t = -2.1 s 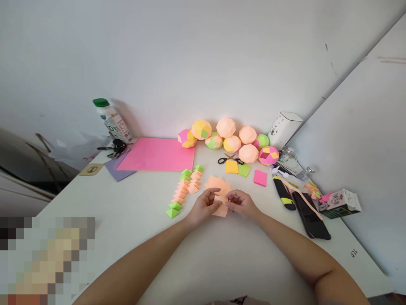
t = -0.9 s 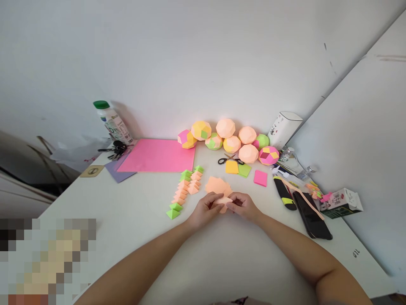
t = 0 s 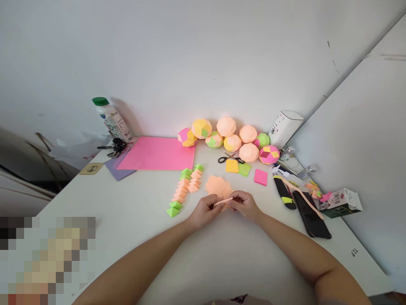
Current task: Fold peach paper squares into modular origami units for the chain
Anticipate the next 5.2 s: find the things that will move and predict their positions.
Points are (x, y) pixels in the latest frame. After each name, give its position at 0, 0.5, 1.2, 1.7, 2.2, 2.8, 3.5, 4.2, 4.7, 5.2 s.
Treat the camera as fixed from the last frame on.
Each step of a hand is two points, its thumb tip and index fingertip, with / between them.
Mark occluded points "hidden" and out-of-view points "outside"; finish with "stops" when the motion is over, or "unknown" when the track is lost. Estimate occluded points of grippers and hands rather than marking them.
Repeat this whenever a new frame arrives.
left hand: (225, 203)/(226, 209) (224, 203)/(221, 212) (225, 204)/(218, 214) (224, 204)/(216, 212) (224, 206)/(216, 211) (226, 203)/(223, 208) (224, 202)/(222, 208) (216, 200)/(214, 205) (223, 207)/(222, 212) (221, 206)/(220, 207)

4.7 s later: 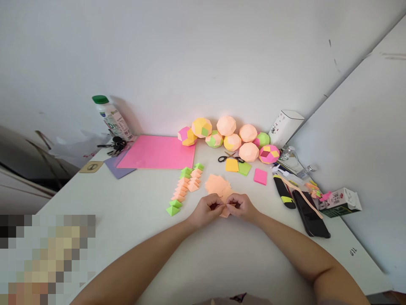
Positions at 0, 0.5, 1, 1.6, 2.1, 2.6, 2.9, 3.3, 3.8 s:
left hand: (223, 206)/(222, 211) (220, 205)/(219, 206) (222, 200)/(217, 204) (220, 195)/(217, 200) (221, 198)/(224, 198) (221, 201)/(222, 193) (218, 196)/(218, 191) (221, 201)/(221, 192) (223, 205)/(224, 197)
right hand: (228, 207)/(229, 208) (228, 206)/(230, 205) (227, 202)/(228, 202) (230, 196)/(231, 198) (229, 196)/(230, 197) (229, 198)/(229, 195) (228, 200)/(227, 194) (228, 201)/(226, 196) (227, 202)/(225, 199)

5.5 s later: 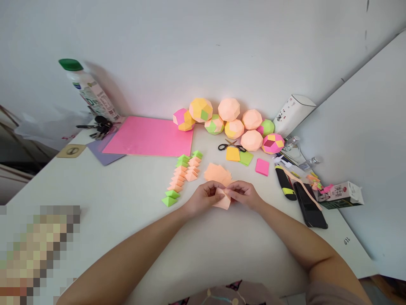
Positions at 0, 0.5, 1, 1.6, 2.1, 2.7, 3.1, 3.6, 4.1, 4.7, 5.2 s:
left hand: (225, 195)/(224, 189) (225, 195)/(225, 190) (225, 194)/(225, 190) (227, 197)/(227, 191) (227, 197)/(226, 191) (226, 197)/(226, 191) (226, 198)/(227, 191) (225, 196)/(225, 188) (225, 198)/(229, 195) (224, 195)/(229, 193) (225, 195)/(230, 196)

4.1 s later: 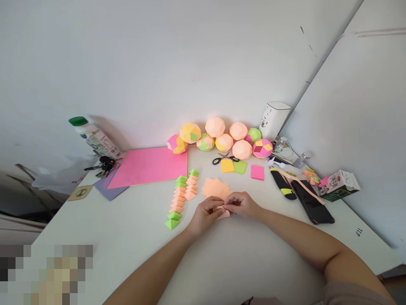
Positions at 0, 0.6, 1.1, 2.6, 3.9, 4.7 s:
left hand: (224, 209)/(228, 206) (223, 206)/(227, 203) (223, 207)/(229, 206) (223, 207)/(227, 206) (223, 209)/(221, 213) (222, 209)/(209, 219)
right hand: (226, 207)/(226, 206) (225, 207)/(226, 208) (226, 206)/(228, 208) (226, 207)/(227, 208) (226, 210)/(228, 212) (226, 210)/(231, 214)

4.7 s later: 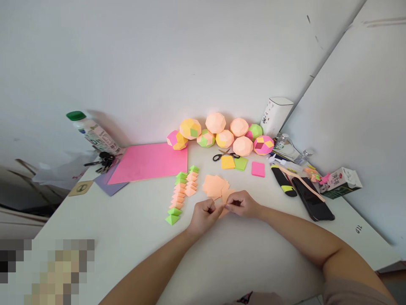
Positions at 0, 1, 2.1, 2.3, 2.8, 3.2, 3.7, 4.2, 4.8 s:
left hand: (222, 206)/(209, 215) (216, 195)/(214, 199) (221, 202)/(219, 192) (221, 202)/(217, 186) (222, 204)/(223, 194) (222, 203)/(223, 195) stops
right hand: (226, 207)/(231, 210) (226, 205)/(228, 204) (227, 201)/(227, 202) (227, 200)/(224, 198) (227, 201)/(223, 197) (227, 202)/(223, 199) stops

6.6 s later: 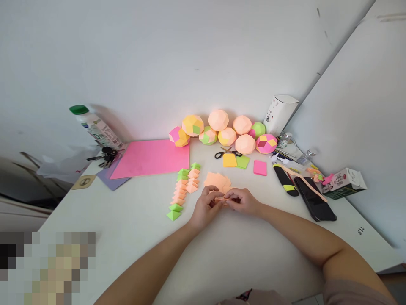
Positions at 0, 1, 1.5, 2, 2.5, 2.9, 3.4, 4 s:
left hand: (224, 200)/(225, 198) (225, 202)/(227, 204) (223, 198)/(214, 210) (221, 196)/(219, 211) (223, 197)/(223, 211) (224, 198)/(226, 209) (222, 202)/(228, 209) (226, 203)/(231, 210)
right hand: (226, 202)/(226, 200) (226, 204)/(227, 206) (229, 200)/(233, 203) (229, 204)/(226, 206) (228, 207)/(224, 210) (228, 208)/(221, 210) (228, 205)/(226, 207) (226, 202)/(230, 203)

